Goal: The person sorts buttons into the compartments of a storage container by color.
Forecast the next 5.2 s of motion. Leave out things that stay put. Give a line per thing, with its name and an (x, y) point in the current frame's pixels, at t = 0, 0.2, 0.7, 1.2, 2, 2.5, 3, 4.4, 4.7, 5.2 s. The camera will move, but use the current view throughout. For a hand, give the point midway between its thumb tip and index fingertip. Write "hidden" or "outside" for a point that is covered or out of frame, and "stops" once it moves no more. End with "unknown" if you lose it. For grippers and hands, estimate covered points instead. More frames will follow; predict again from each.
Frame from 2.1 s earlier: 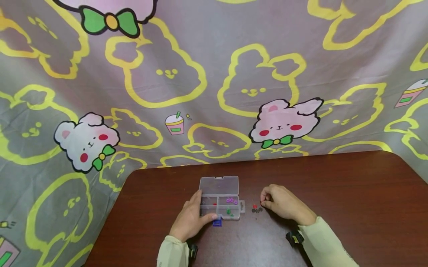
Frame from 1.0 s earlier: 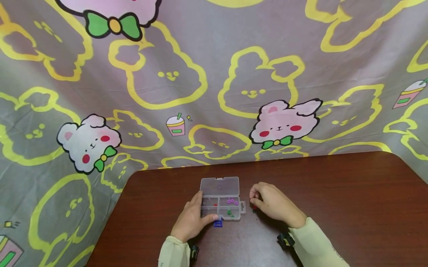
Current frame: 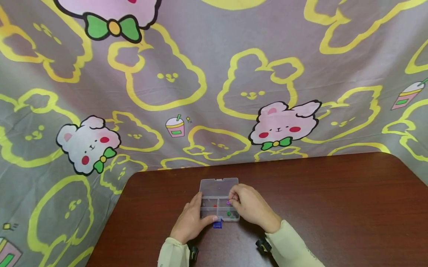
right hand: (230, 201) (227, 202) (218, 204) (213, 205) (214, 207) (214, 206) (221, 204) (242, 202) (248, 203) (252, 205)

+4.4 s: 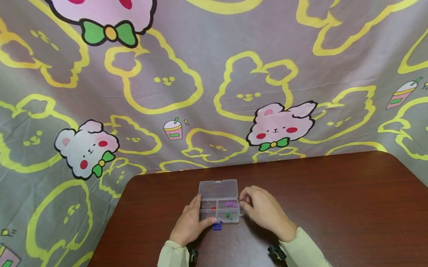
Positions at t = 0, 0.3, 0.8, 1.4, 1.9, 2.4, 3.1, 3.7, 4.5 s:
right hand: (241, 203) (247, 204) (251, 205) (253, 207) (253, 208) stops

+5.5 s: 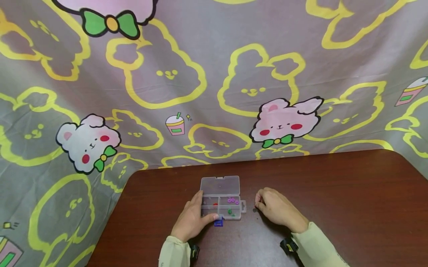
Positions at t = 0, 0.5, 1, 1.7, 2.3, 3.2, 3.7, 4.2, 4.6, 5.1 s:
right hand: (257, 205) (254, 202) (244, 201) (229, 201) (218, 202) (215, 203) (218, 203) (233, 204) (245, 204) (257, 209)

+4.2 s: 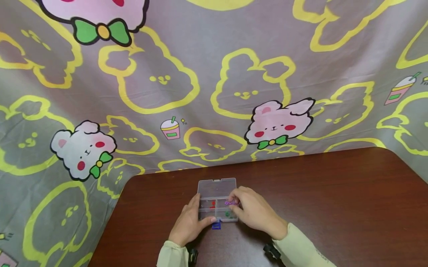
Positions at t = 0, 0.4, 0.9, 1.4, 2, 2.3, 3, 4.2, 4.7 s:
right hand: (229, 206) (241, 206) (253, 211) (264, 221) (258, 213) stops

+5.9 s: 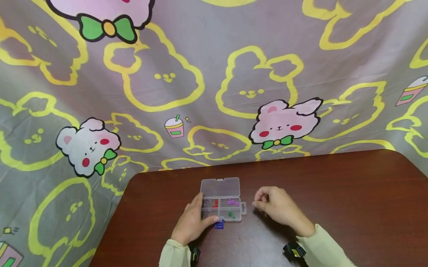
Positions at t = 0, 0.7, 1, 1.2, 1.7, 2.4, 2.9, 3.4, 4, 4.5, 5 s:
right hand: (255, 204) (242, 205) (236, 205) (231, 206) (222, 206) (213, 208) (212, 210) (214, 211) (215, 208) (222, 204) (230, 204)

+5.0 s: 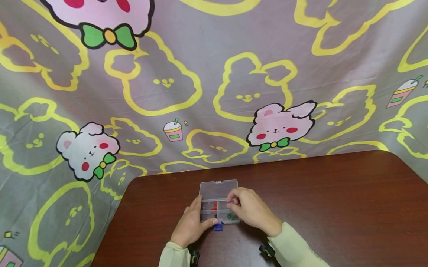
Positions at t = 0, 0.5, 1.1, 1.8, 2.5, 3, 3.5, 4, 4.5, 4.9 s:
right hand: (228, 206) (238, 204) (250, 205) (255, 211) (256, 215) stops

